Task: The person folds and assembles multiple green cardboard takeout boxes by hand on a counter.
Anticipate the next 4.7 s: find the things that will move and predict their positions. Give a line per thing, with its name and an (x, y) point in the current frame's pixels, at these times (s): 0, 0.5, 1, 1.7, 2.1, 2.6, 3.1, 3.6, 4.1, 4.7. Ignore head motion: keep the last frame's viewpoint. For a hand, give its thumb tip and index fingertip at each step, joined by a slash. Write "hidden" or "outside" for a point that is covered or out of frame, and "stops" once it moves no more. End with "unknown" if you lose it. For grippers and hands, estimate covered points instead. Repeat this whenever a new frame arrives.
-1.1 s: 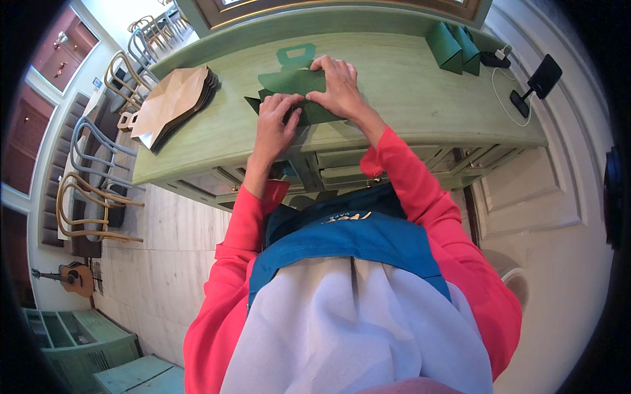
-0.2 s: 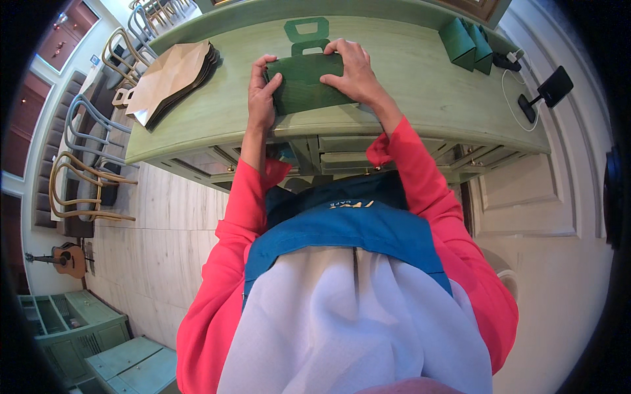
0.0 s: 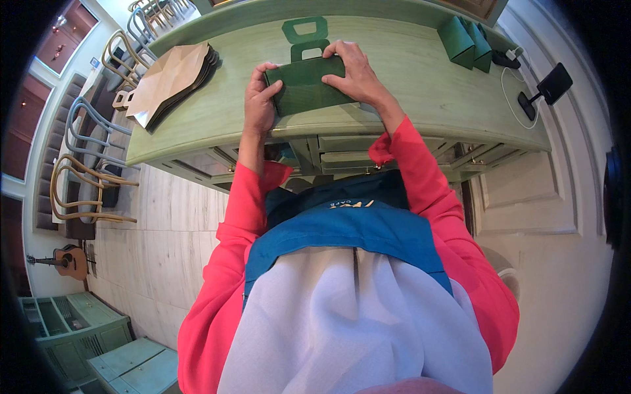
green cardboard takeout box: (307, 85) (319, 86) (319, 88) (304, 72) (328, 90) (331, 90) (329, 95) (329, 93) (333, 91) (337, 89)
left hand: (280, 81)/(275, 66) (287, 78)/(285, 70) (296, 75)/(283, 66) (337, 94)/(322, 71) (303, 77)/(272, 54) (309, 65)/(310, 63) (309, 66)/(312, 68) (302, 61)/(310, 66) (310, 59)/(309, 65) (317, 60)/(311, 63)
right hand: (326, 77)/(329, 55) (339, 58)/(351, 40) (340, 65)/(352, 44) (322, 71)/(322, 59) (348, 71)/(340, 68) (371, 53)/(358, 48) (339, 59)/(337, 49) (338, 59)/(341, 46) (345, 61)/(342, 47) (353, 55)/(353, 43)

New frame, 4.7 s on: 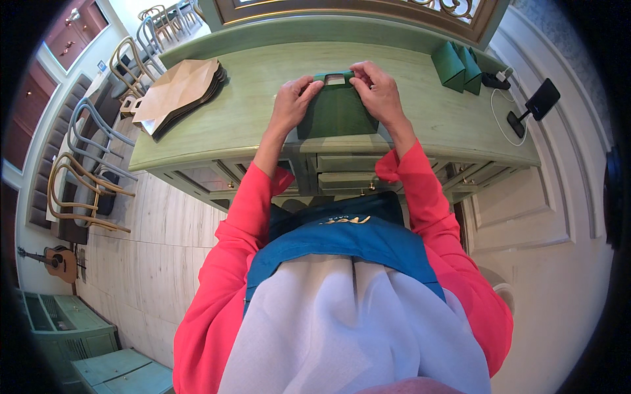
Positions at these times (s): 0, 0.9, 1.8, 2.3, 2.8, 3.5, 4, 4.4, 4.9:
left hand: (319, 83)/(314, 85) (317, 82)/(311, 74) (321, 87)/(315, 76) (318, 88)/(316, 77) (317, 77)/(320, 76) (319, 83)/(317, 71) (319, 80)/(319, 73) stops
right hand: (353, 79)/(353, 69) (351, 83)/(353, 73) (348, 78)/(348, 70) (346, 81)/(345, 71) (343, 85)/(344, 74) (342, 83)/(344, 74) (343, 83)/(346, 77) (340, 82)/(344, 85) (350, 93)/(353, 85)

